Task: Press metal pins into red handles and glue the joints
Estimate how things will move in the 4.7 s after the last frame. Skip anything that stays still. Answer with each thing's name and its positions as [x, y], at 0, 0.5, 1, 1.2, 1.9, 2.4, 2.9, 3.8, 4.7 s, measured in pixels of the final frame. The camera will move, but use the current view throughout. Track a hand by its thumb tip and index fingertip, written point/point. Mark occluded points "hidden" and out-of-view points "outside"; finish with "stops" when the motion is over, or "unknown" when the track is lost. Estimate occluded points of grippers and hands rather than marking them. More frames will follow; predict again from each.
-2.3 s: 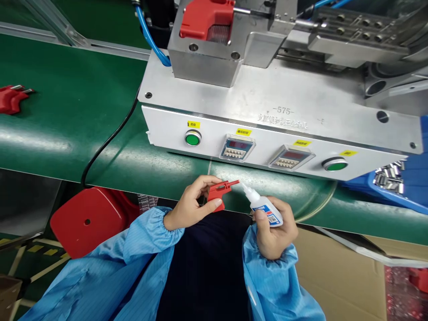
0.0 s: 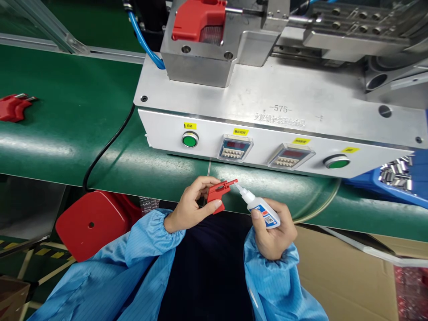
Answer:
white glue bottle: [262, 210] [263, 210] [262, 211] [263, 212] [260, 210] [260, 208] [268, 203] [273, 199] [273, 199]
red plastic handle: [216, 193] [216, 194] [216, 194] [217, 194] [216, 193] [216, 194] [216, 193] [196, 186] [208, 183]
left hand: [222, 200]/[219, 184] [222, 201]/[219, 184] [222, 201]/[218, 183] [221, 200]/[218, 183] [221, 200]/[218, 183] [220, 198]/[218, 183] [221, 198]/[218, 183] [207, 189]/[201, 173] [214, 187]/[215, 176]
right hand: [251, 203]/[253, 200] [251, 204]/[253, 201] [251, 204]/[252, 202] [251, 205]/[254, 203] [250, 204]/[253, 201] [248, 204]/[251, 200] [263, 203]/[266, 197] [402, 160]/[409, 167] unknown

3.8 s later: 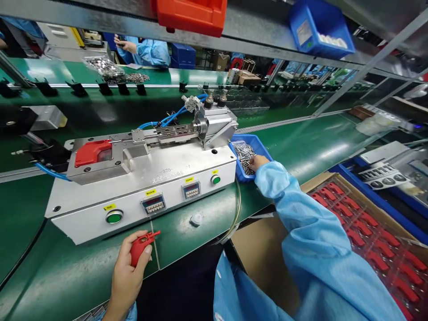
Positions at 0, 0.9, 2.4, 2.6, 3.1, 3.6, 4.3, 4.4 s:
red plastic handle: [90, 152] [90, 152] [131, 149] [155, 158] [159, 159] [159, 159] [159, 159] [166, 160]
red plastic handle: [140, 246] [148, 236] [133, 241] [86, 151] [98, 136] [89, 145] stops
left hand: [149, 241]/[141, 231] [153, 235]/[154, 225] [135, 238]/[137, 221] [88, 158]/[87, 142] [95, 144]/[99, 145] [107, 212]/[117, 207] [169, 168]/[165, 156] [169, 166]/[168, 157]
right hand: [243, 158]/[247, 160] [158, 143]/[160, 146] [148, 140]/[145, 140] [170, 155]/[166, 147] [209, 170]/[203, 159] [213, 176]/[210, 170] [208, 207]/[206, 203] [211, 209]/[209, 206]

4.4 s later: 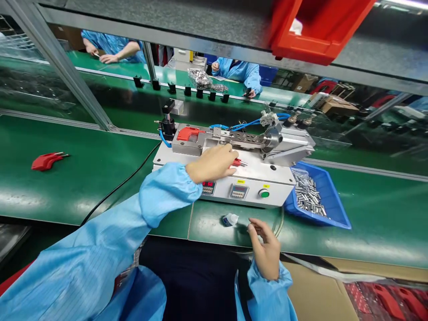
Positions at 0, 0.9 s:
red plastic handle: [236, 162] [216, 220]
left hand: [230, 168]/[232, 161] [218, 227]/[227, 217]
right hand: [250, 223]/[247, 219] [228, 229]/[229, 223]

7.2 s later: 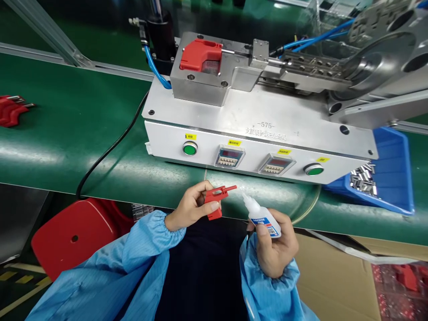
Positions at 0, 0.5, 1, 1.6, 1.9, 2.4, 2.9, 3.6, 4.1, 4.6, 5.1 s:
white glue bottle: [263, 218] [253, 220] [262, 225] [259, 222] [260, 223] [261, 224] [269, 219] [272, 203] [273, 199] stops
red plastic handle: [214, 200] [214, 200] [213, 203] [215, 202] [215, 201] [214, 202] [215, 201] [213, 202] [205, 201] [206, 204] [209, 203]
metal pin: hidden hidden hidden hidden hidden hidden hidden hidden hidden [391, 179] outside
left hand: [222, 203]/[212, 201] [222, 201]/[208, 203] [222, 204]/[208, 205] [224, 204]/[209, 205] [224, 204]/[209, 205] [223, 204]/[209, 205] [223, 205]/[210, 205] [221, 202]/[215, 191] [215, 202]/[210, 189] [214, 205]/[214, 195] [213, 204]/[216, 195]
right hand: [258, 219]/[257, 211] [245, 217]/[250, 212] [253, 219]/[256, 217] [251, 217]/[254, 216] [250, 217]/[254, 215] [251, 219]/[254, 218] [262, 216]/[262, 212] [266, 208]/[270, 192] [380, 184]/[374, 183] [374, 177]/[377, 177] outside

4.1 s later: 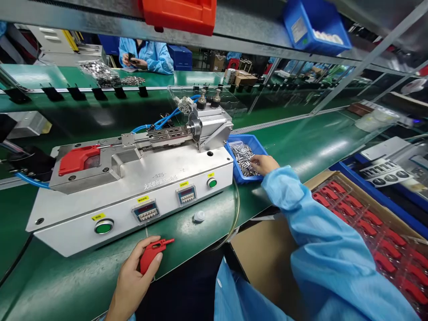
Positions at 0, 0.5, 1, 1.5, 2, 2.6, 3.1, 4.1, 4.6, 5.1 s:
red plastic handle: [77, 159] [77, 159] [77, 159] [77, 159] [77, 159] [69, 147] [61, 131] [135, 166] stops
red plastic handle: [151, 253] [152, 257] [155, 253] [155, 243] [154, 244] [154, 245] [154, 243] [90, 141] [77, 150] [77, 150]
metal pin: hidden [249, 159] [246, 157] [113, 128] hidden hidden hidden hidden hidden hidden
left hand: [158, 248]/[154, 238] [157, 252]/[157, 241] [157, 251]/[160, 240] [157, 249]/[162, 232] [154, 251]/[159, 233] [153, 253]/[159, 236] [155, 244]/[156, 233] [73, 143]/[78, 148] [98, 222]/[109, 213] [94, 216]/[105, 210]
right hand: [251, 163]/[248, 163] [244, 162]/[246, 161] [241, 156]/[246, 154] [108, 126]/[119, 128] [110, 131]/[106, 135] [96, 137]/[92, 140] [91, 124]/[91, 125] [201, 172]/[200, 174] [206, 177]/[211, 177] [206, 173]/[211, 171]

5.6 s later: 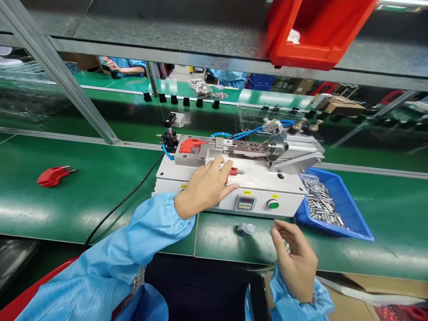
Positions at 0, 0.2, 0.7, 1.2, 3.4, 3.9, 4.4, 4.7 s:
red plastic handle: [232, 171] [233, 177] [249, 234] [250, 240] hidden hidden hidden hidden
red plastic handle: hidden hidden hidden hidden hidden outside outside [278, 291]
metal pin: [241, 173] [241, 180] [256, 241] [259, 251] hidden hidden hidden hidden
left hand: [235, 183]/[230, 166] [229, 180]/[226, 174] [241, 231]/[246, 225] [248, 240]/[256, 233] unknown
right hand: [272, 226]/[271, 220] [274, 233]/[271, 228] [252, 237]/[252, 232] [253, 243]/[259, 239] unknown

